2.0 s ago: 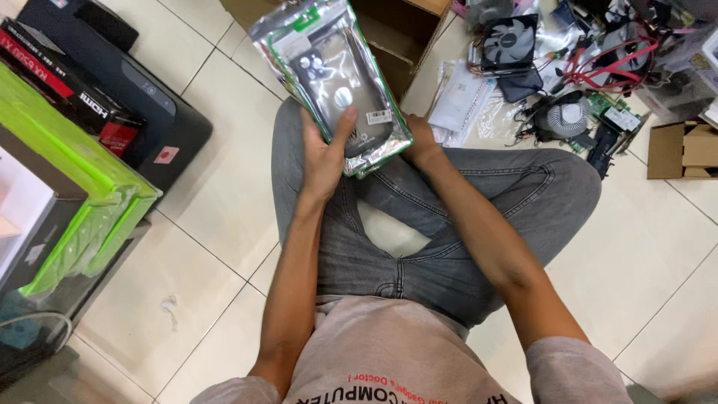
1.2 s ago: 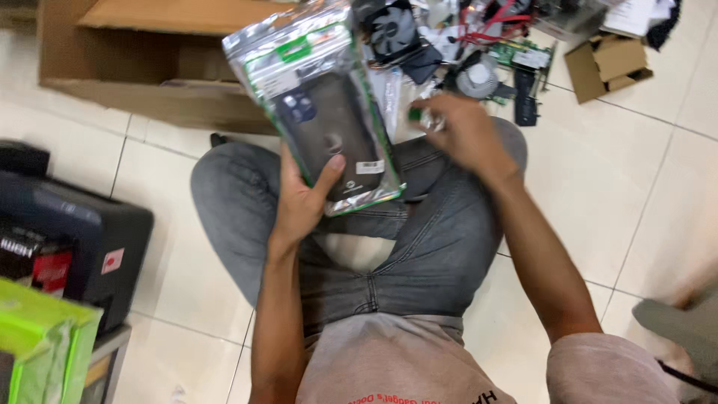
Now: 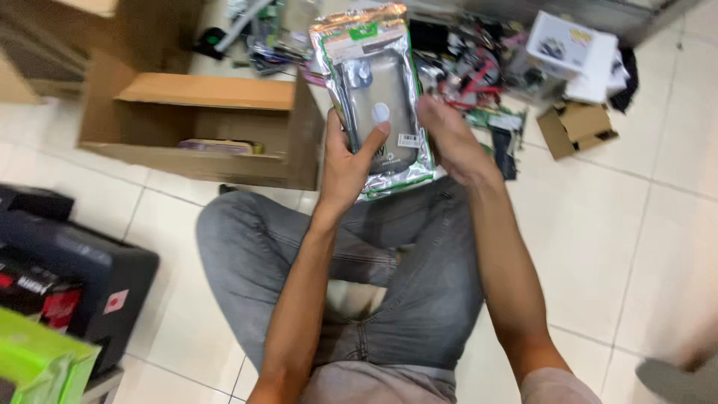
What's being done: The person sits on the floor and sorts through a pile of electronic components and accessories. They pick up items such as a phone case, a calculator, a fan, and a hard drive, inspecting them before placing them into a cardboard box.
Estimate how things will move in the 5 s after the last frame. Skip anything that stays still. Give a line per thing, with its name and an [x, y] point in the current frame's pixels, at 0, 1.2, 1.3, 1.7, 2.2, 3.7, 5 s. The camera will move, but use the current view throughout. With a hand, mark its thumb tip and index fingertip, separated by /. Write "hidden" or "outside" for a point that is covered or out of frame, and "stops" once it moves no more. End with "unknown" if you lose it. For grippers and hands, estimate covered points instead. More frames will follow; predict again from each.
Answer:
stack of phone cases in silver-green pouches: [375, 103] [209, 125] [219, 144] [246, 111] [240, 97] [243, 121] [243, 152]
open cardboard box: [202, 126] [202, 126] [234, 127] [232, 129] [230, 103] [214, 108] [214, 108]
purple glitter phone case: [215, 146] [215, 146] [215, 146] [215, 146] [228, 149] [245, 156] hidden
left hand: [388, 125]/[366, 116] [277, 189]/[274, 193] [256, 191]/[251, 193] [242, 180]/[208, 161] [254, 157]/[226, 163] [245, 160]/[239, 158] [242, 170]/[243, 149]
right hand: [416, 105]/[402, 104] [256, 160]/[238, 138] [267, 157]/[244, 134] [283, 128]/[260, 102] [246, 103]/[248, 95] [262, 118]/[265, 122] [261, 160]/[275, 147]

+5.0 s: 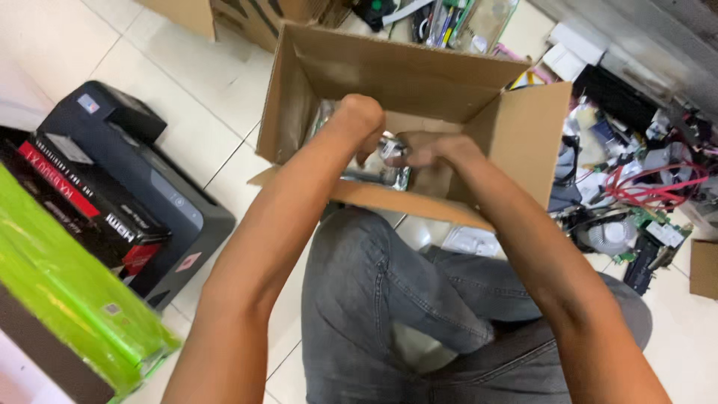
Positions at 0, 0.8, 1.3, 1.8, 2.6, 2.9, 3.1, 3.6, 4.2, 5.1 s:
stack of phone cases in silver-green pouches: [365, 151] [367, 157] [398, 122] [410, 118] [374, 155] [376, 153] [368, 152] [362, 160] [358, 163] [369, 154]
white ribbon power cable: [406, 11] [406, 11] [406, 11] [406, 11] [406, 11] [406, 11] [406, 11] [406, 11] [406, 11] [503, 14]
left hand: [359, 173]/[363, 146] [367, 175]/[353, 140] [407, 140]/[392, 121] [409, 145]/[409, 122] [345, 152]/[342, 123] [360, 160]/[352, 137] [356, 167]/[342, 144] [345, 186]/[350, 140] [344, 185]/[356, 139] [464, 80]/[464, 105]
right hand: [384, 171]/[395, 154] [384, 159]/[395, 138] [432, 112]/[463, 88] [392, 128]/[420, 120] [366, 158]/[378, 131] [390, 161]/[418, 142] [384, 162]/[407, 137] [369, 166]/[386, 121] [367, 167]/[384, 137] [530, 49]/[546, 26]

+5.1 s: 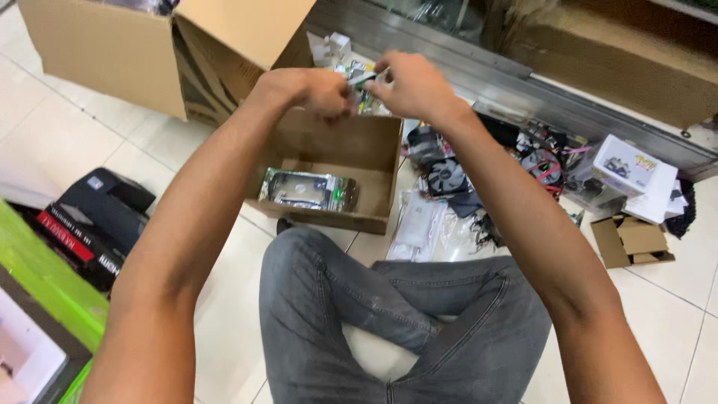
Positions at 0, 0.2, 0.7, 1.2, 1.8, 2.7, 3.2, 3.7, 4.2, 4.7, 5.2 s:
white ribbon power cable: [365, 79] [395, 56] [367, 73] [376, 76] [405, 78] [595, 155] [579, 217] [586, 201] [474, 132] [483, 151] [483, 151]
left hand: [334, 111]/[344, 128] [378, 78]/[386, 71] [349, 91]/[347, 86] [354, 97]/[352, 97] [367, 89]/[363, 84] [536, 173]/[542, 170] [548, 234]/[552, 234] [577, 227]/[578, 228] [432, 111]/[427, 113] [359, 93]/[351, 95] [307, 111]/[311, 104]
right hand: [366, 89]/[378, 78] [397, 63]/[411, 48] [385, 91]/[378, 69] [394, 75]/[385, 72] [434, 87]/[437, 81] [612, 183]/[621, 185] [591, 247]/[585, 249] [598, 238]/[598, 236] [497, 146]/[499, 138] [398, 99]/[418, 103] [364, 106]/[395, 87]

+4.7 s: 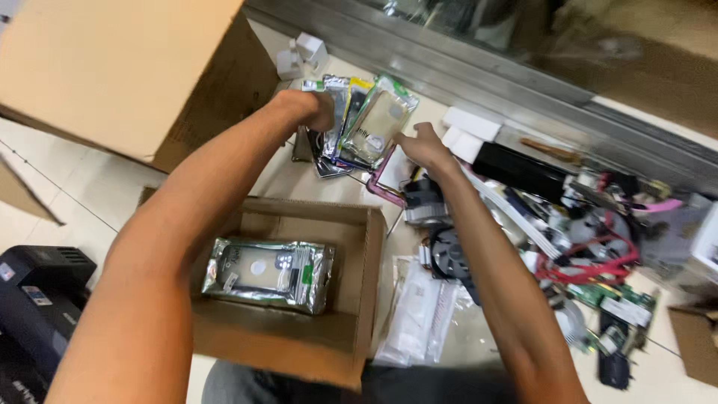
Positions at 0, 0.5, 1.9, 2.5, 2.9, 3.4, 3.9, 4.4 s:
bundle of assorted packaged phone cases: [359, 123] [342, 126] [372, 90] [631, 172] outside outside [659, 291] outside
black blower fan with green sticker: hidden hidden hidden [477, 207] [546, 236] [623, 269] [559, 215] [517, 254]
left hand: [332, 128]/[323, 126] [269, 148]/[276, 135] [390, 78]/[377, 97] outside/[591, 199] [570, 359]/[592, 174] [639, 362]/[703, 259] [575, 303]/[592, 215] [566, 294]/[527, 257]
right hand: [389, 131]/[420, 127] [347, 133]/[388, 103] [373, 80]/[369, 92] outside/[601, 90] outside outside outside outside

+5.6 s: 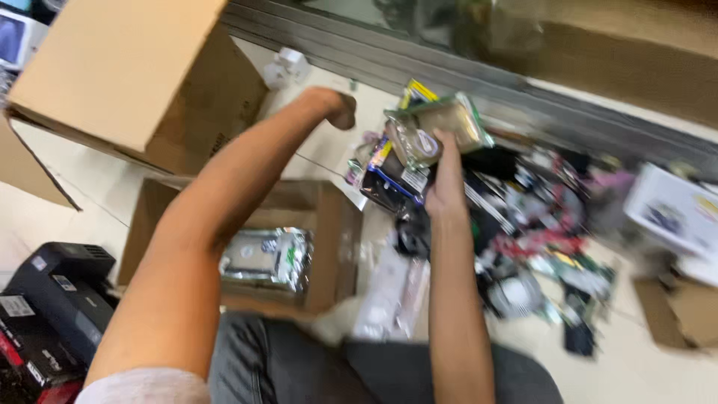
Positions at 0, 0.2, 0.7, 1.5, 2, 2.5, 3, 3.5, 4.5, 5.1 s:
bundle of assorted packaged phone cases: [424, 146] [407, 140] [404, 136] [610, 245] [647, 305] [459, 270] outside outside outside [466, 392]
tiny green chip with thin wire: [353, 85] [353, 85] [358, 87] [441, 151] [543, 229] hidden hidden hidden hidden hidden
left hand: [361, 129]/[354, 124] [351, 121]/[350, 109] [340, 123]/[350, 124] [476, 133]/[478, 143] [565, 227]/[547, 224] [451, 321]/[440, 252] outside/[532, 342] outside outside/[466, 339] outside/[468, 354]
right hand: [433, 129]/[422, 135] [421, 132]/[412, 136] [410, 133]/[417, 137] [644, 243]/[640, 233] [689, 310]/[655, 290] [479, 268]/[484, 246] outside/[582, 403] outside outside/[465, 392] [514, 396]/[447, 350]

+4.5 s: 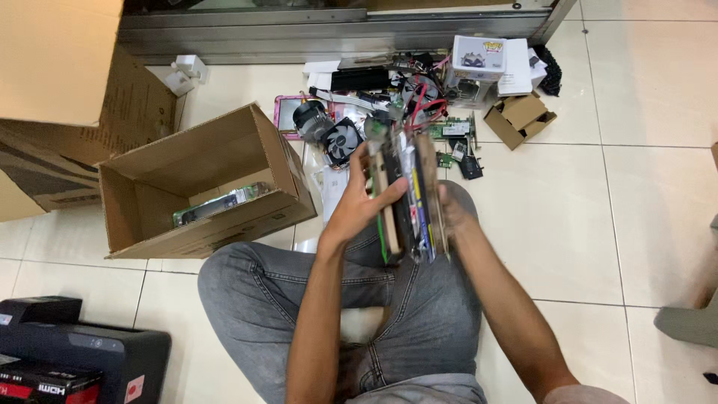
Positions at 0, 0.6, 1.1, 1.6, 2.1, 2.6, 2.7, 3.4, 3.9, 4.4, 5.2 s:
stack of phone cases in silver-green pouches: [221, 204] [221, 204] [221, 204] [221, 204] [221, 204] [221, 204] [221, 204] [221, 204] [221, 204] [221, 204] [200, 215]
open cardboard box: [204, 183] [204, 183] [204, 183] [204, 183] [204, 183] [214, 191] [220, 189] [245, 181] [238, 177] [224, 181] [224, 181]
bundle of assorted packaged phone cases: [406, 193] [399, 195] [428, 190] [334, 138] [144, 147] [204, 179] [207, 175] [216, 168] [195, 194] [193, 198] [188, 188]
left hand: [412, 188]/[378, 147] [398, 179]/[382, 152] [427, 182]/[403, 146] [344, 165]/[303, 138] [148, 167]/[153, 142] [219, 237]/[198, 250] [233, 241]/[204, 250] [230, 226]/[220, 205] [247, 207]/[227, 205] [243, 215]/[222, 209] [243, 219]/[229, 216]
right hand: [435, 183]/[401, 201] [432, 194]/[388, 203] [454, 185]/[412, 196] [324, 161]/[335, 145] [145, 169]/[142, 128] [227, 199]/[202, 167] [226, 193]/[205, 166] [221, 173]/[204, 161] [201, 195]/[184, 188] [219, 208]/[190, 187] [217, 186]/[212, 179]

